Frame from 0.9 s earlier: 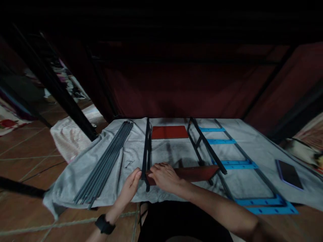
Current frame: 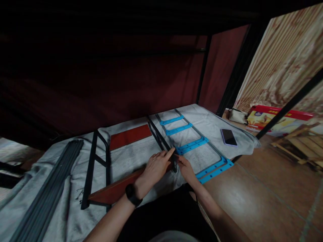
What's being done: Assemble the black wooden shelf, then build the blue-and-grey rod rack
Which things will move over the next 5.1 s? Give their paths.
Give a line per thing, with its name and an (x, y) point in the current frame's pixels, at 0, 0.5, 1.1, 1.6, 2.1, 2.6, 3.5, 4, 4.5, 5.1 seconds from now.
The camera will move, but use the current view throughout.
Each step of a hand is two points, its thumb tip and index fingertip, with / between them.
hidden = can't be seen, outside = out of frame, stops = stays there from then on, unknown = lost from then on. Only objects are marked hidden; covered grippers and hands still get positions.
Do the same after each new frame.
large reddish-brown wooden board: (130, 183) (130, 181) (127, 182) (125, 182) stops
left hand: (168, 163)/(174, 150) (166, 160)/(173, 157) (166, 161)/(174, 156) (168, 161)/(174, 155) (167, 161)/(171, 155) (167, 162)/(171, 155) stops
right hand: (178, 161)/(171, 156) (180, 168)/(174, 166) (176, 167)/(172, 168) (174, 165)/(172, 168) (172, 164)/(171, 170) (172, 165)/(171, 171) (173, 165)/(170, 168) stops

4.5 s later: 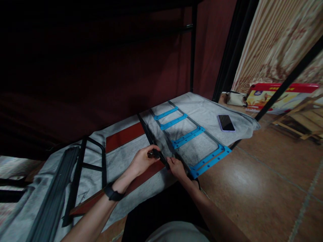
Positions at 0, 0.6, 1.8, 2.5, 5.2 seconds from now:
left hand: (159, 158)/(160, 152) (159, 159)/(160, 152) (161, 159)/(161, 154) (161, 160)/(162, 154) (55, 229)/(59, 227)
right hand: (168, 158)/(167, 165) (168, 160)/(167, 163) (168, 161)/(167, 164) (169, 162)/(167, 165) (157, 168)/(158, 163)

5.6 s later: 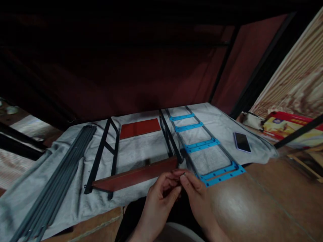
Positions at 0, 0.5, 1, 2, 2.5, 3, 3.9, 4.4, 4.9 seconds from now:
small screw: (178, 175) (185, 155) (182, 153) (180, 154) hidden hidden hidden hidden hidden
left hand: (177, 183)/(176, 179) (175, 161)/(176, 157) (173, 161)/(178, 152) (174, 159)/(176, 158) (173, 160)/(175, 148) (174, 160)/(179, 150) (174, 161)/(180, 150) (174, 161)/(179, 149) (170, 163)/(171, 153)
right hand: (183, 175)/(175, 174) (188, 157)/(183, 158) (185, 155)/(180, 156) (182, 153)/(181, 158) (185, 151)/(179, 154) (184, 151)/(181, 157) (182, 153)/(180, 158) (182, 153)/(180, 160) (182, 156)/(180, 156)

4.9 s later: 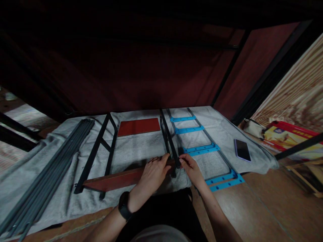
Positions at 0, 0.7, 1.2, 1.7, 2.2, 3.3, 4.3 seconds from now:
large reddish-brown wooden board: (129, 177) (131, 176) (134, 176) (139, 178) (138, 178) (130, 176) (132, 175)
left hand: (167, 167)/(169, 156) (150, 171)/(148, 165) (148, 173)/(148, 164) (148, 176)/(149, 164) (146, 175)/(148, 163) (142, 173)/(144, 163) (135, 175)/(135, 168)

